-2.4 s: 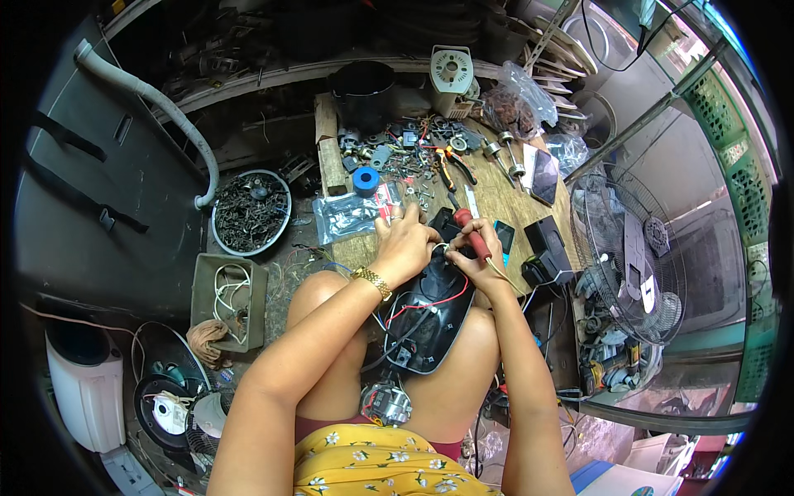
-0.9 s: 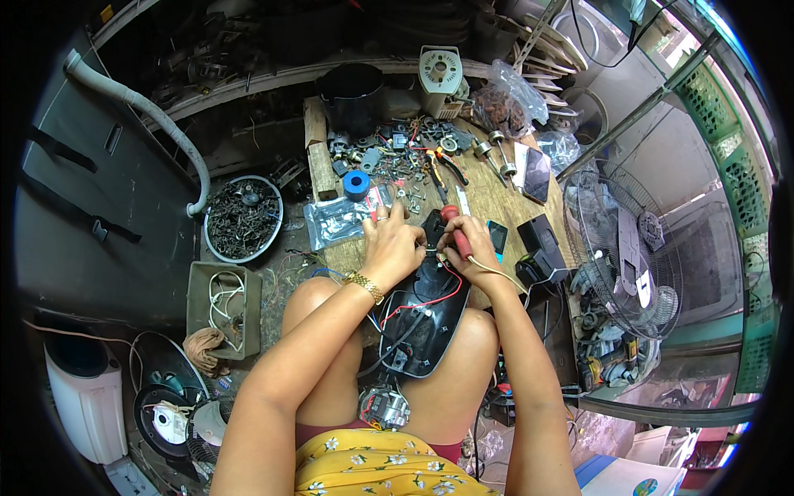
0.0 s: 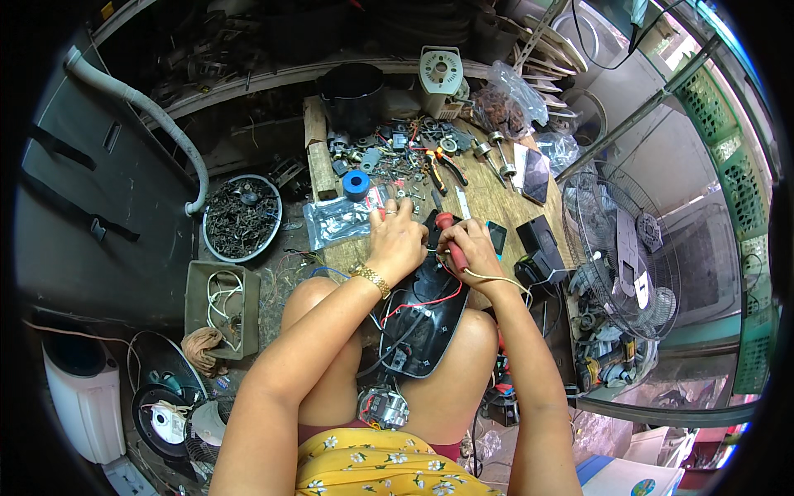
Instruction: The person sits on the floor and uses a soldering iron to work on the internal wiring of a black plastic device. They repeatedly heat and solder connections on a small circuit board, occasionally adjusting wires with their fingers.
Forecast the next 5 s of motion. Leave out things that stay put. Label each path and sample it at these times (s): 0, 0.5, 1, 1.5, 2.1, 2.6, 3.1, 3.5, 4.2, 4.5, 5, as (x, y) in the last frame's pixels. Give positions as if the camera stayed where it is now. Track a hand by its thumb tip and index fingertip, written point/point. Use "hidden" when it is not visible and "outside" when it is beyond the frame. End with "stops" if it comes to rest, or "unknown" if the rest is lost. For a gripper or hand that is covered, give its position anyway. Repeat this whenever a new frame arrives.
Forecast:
red-handled soldering iron: (449, 232) (463, 230) (537, 217) (544, 222) (535, 212) (485, 195) (500, 208) (487, 190) (470, 200) (479, 207) (503, 229)
white wire: (429, 250) (417, 242) (387, 263) (387, 263) (387, 263) (387, 263) (418, 237) (421, 244) (427, 229) stops
left hand: (419, 245)/(423, 241) (415, 238)/(411, 230) (364, 202)/(368, 195) (315, 261)/(330, 263) (330, 270)/(325, 264) (374, 175)/(378, 177) (423, 237)/(420, 231) (421, 240)/(416, 234) (436, 218)/(429, 212) (422, 215)/(419, 211) (424, 238)/(422, 233)
right hand: (450, 253)/(444, 239) (457, 252)/(458, 238) (549, 231)/(548, 210) (563, 227)/(559, 221) (556, 217)/(550, 213) (486, 202)/(490, 195) (521, 209)/(511, 207) (483, 199)/(492, 193) (453, 214)/(473, 201) (472, 217)/(483, 208) (513, 222)/(519, 224)

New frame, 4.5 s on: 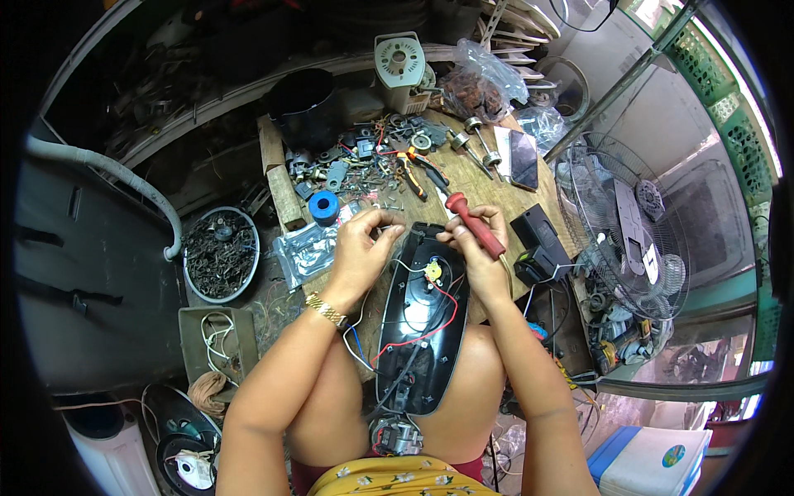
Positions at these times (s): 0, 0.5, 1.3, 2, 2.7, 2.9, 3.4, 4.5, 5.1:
red-handled soldering iron: (464, 212) (495, 237) (484, 269) stops
left hand: (400, 231)/(397, 227) (408, 255)/(405, 248) (414, 254)/(411, 248) (416, 253)/(412, 248) stops
right hand: (457, 225)/(468, 212) (505, 228)/(513, 228) (486, 264)/(495, 266) stops

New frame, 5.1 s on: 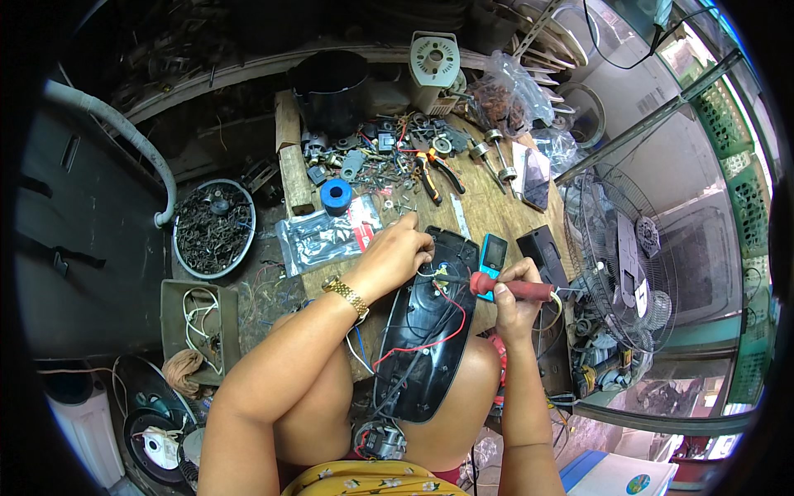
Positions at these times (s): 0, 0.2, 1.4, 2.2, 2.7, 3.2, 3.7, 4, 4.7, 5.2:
red-handled soldering iron: (493, 286) (491, 286) (492, 284) (491, 283) (492, 283) (551, 260) (497, 221) (492, 230) (529, 255) (545, 249)
white wire: (419, 272) (418, 272) (420, 273) (419, 273) (418, 273) (376, 288) stops
left hand: (427, 259)/(427, 251) (428, 259)/(427, 252) (430, 262)/(430, 251) (429, 262)/(428, 250) (425, 253)/(422, 236) (400, 234)/(404, 215) (424, 259)/(425, 248) (380, 220)/(380, 203) (351, 204)/(351, 191) (382, 214)/(379, 211)
right hand: (495, 284)/(503, 282) (495, 284)/(504, 283) (496, 283)/(503, 280) (494, 279)/(505, 280) (496, 278)/(506, 278) (566, 264)/(568, 254) (485, 228)/(491, 217) (462, 254)/(486, 233) (508, 262)/(521, 258) (521, 271)/(532, 266)

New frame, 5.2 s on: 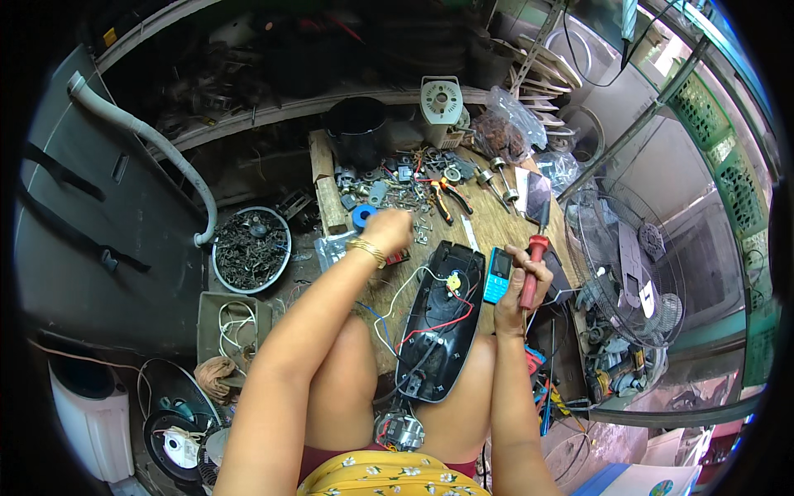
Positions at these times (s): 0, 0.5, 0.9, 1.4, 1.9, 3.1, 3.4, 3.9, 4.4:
red-handled soldering iron: (537, 252) (527, 256) (535, 256) (534, 227) (556, 212) (502, 248) (525, 256) (499, 268) (496, 257)
black plastic device housing: (442, 321) (442, 321) (442, 321) (442, 321) (445, 332) (451, 317) (448, 319) (451, 340) (435, 333)
left hand: (405, 234)/(402, 232) (402, 262)/(408, 250) (340, 222)/(339, 216) (379, 246)/(378, 239) (457, 293)/(481, 290) (447, 414)/(453, 355) (424, 404)/(429, 356) (395, 369)/(378, 351) (370, 376)/(360, 368)
right hand: (518, 270)/(528, 267) (516, 270)/(522, 266) (528, 266)/(530, 257) (556, 218)/(546, 223) (573, 214)/(566, 210) (506, 254)/(507, 243) (543, 262)/(538, 251) (523, 271)/(521, 261) (515, 264)/(511, 254)

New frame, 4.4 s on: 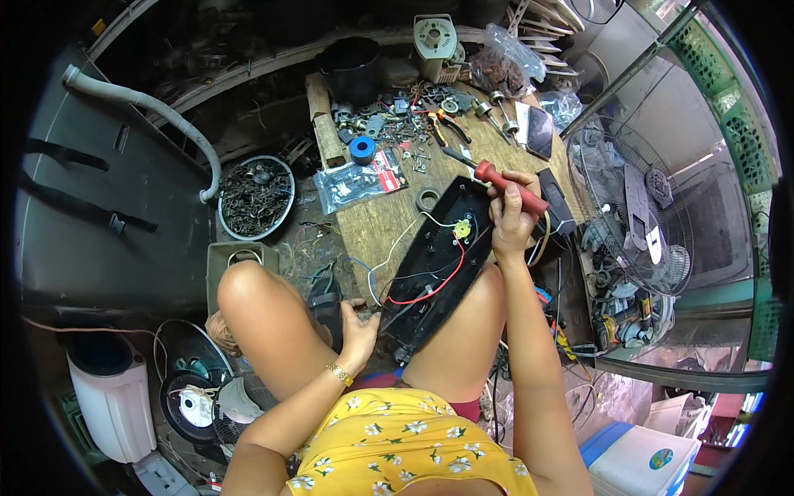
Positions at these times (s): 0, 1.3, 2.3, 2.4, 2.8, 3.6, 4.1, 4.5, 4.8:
red-handled soldering iron: (494, 177) (516, 150) (558, 186) (556, 182) (548, 181) (545, 148) (554, 150) stops
black plastic device housing: (439, 264) (441, 291) (430, 249) stops
dark-handled wire cutters: (323, 278) (323, 278) (323, 278) (323, 278) (243, 246) (391, 204) (416, 189) stops
left hand: (375, 309)/(365, 301) (397, 346)/(390, 311) (327, 271)/(326, 266) (320, 267)/(319, 262) (254, 250)/(252, 241) (380, 224)/(382, 204) (393, 210)/(400, 195) stops
right hand: (513, 184)/(510, 176) (551, 164)/(538, 148) (586, 200)/(572, 182) (584, 199)/(571, 181) (574, 195)/(563, 181) (577, 161)/(564, 148) (587, 162)/(570, 149) stops

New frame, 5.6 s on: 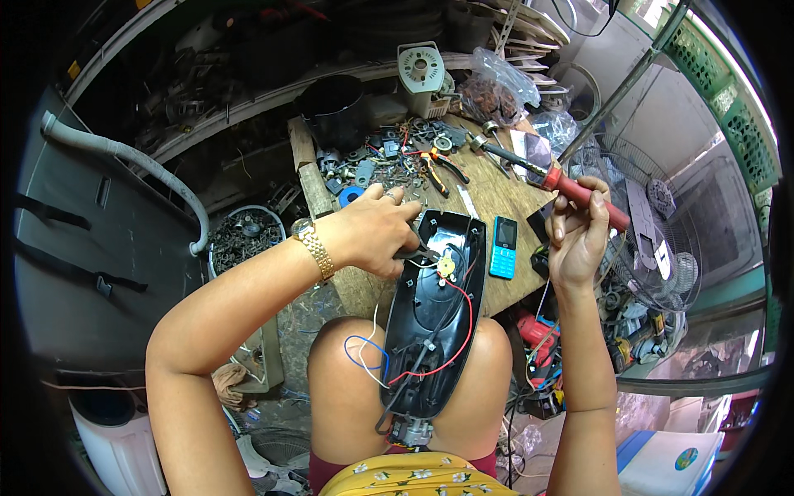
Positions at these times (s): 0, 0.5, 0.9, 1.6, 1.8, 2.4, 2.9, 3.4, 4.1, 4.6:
red-handled soldering iron: (563, 184) (562, 187) (557, 192) (480, 223) (478, 223) (472, 223) (471, 212) (472, 223) (459, 217) (480, 225)
left hand: (393, 269)/(400, 251) (390, 270)/(397, 252) (401, 264)/(406, 249) (394, 264)/(406, 248) (394, 265)/(409, 248) (405, 264)/(413, 243) (409, 262)/(417, 239) (410, 261)/(414, 236) stops
right hand: (601, 193)/(581, 180) (600, 195)/(581, 183) (593, 199)/(574, 190) (479, 205)/(485, 216) (478, 204)/(485, 214) (469, 200)/(481, 214) (461, 196)/(474, 203) (465, 212)/(476, 215) (447, 205)/(461, 212) (480, 219)/(485, 218)

